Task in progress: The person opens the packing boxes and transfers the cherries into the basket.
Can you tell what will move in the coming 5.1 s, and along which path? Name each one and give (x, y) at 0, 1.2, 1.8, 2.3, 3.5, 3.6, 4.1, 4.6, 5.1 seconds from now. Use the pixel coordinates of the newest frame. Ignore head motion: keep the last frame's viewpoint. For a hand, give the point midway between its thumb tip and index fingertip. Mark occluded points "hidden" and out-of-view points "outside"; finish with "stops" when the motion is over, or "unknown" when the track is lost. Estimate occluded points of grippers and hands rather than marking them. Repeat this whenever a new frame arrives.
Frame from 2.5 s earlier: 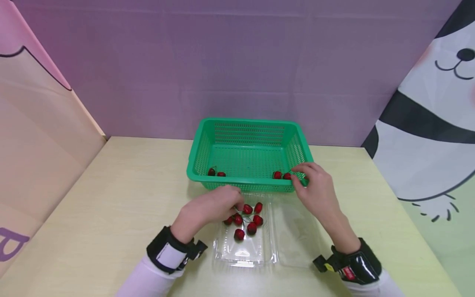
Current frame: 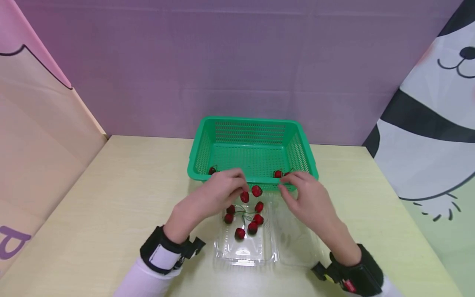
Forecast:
pair of red cherries: (251, 194) (246, 175) (237, 164) (227, 161) (222, 171) stops
left hand: (246, 193) (239, 176) (231, 164) (222, 161) (218, 167) (219, 167) stops
right hand: (282, 186) (255, 224) (249, 233) stops

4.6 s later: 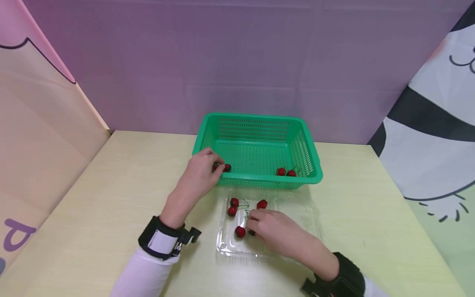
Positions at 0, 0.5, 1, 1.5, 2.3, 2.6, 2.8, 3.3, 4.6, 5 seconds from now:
pair of red cherries: (245, 232) (244, 231) (243, 228) (243, 224) (248, 213) (251, 208) (254, 203) (265, 187) (283, 169) (285, 169)
left hand: (224, 166) (225, 166) (225, 166) (226, 166) (228, 165) (230, 166) (233, 166) (241, 166) (257, 201) (257, 212)
right hand: (256, 232) (253, 230) (250, 227) (250, 223) (256, 213) (259, 207) (263, 202) (275, 189) (293, 170) (295, 170)

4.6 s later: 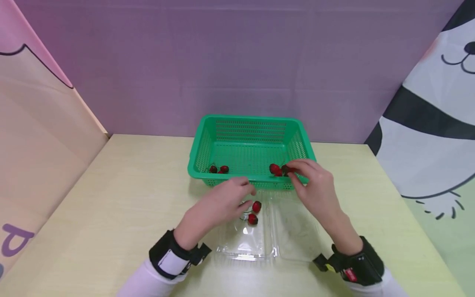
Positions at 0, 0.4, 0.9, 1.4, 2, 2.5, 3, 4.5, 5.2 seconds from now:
pair of red cherries: (255, 213) (255, 213) (255, 214) (255, 216) (252, 218) (251, 220) (252, 219) (253, 204) (254, 192)
left hand: (254, 201) (254, 212) (255, 220) (254, 228) (247, 226) (249, 226) (249, 224) (255, 208) (255, 197)

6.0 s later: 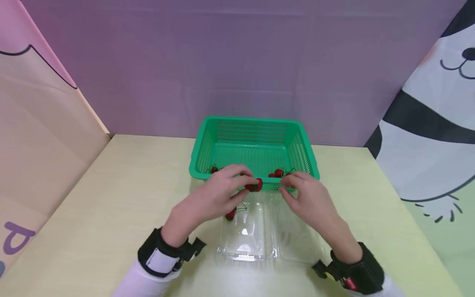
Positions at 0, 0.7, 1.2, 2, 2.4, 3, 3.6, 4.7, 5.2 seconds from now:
pair of red cherries: (254, 186) (245, 166) (229, 158) (222, 162) (221, 164) (219, 165) (218, 166) (218, 167) hidden
left hand: (254, 188) (245, 170) (233, 161) (226, 160) (225, 161) (223, 162) stops
right hand: (282, 188) (268, 202) (261, 209) (252, 214) (245, 214) (238, 215) (237, 216) (232, 216) (231, 217)

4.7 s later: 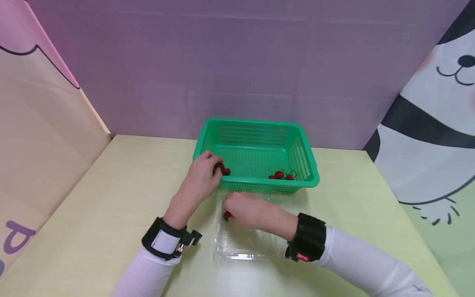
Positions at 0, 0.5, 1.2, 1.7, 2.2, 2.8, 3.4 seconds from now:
pair of red cherries: (228, 214) (227, 216) (230, 215) (231, 214) (233, 214) (234, 214) (241, 203)
right hand: (233, 217) (232, 218) (234, 215) (237, 216) (241, 215) (239, 216) (244, 206)

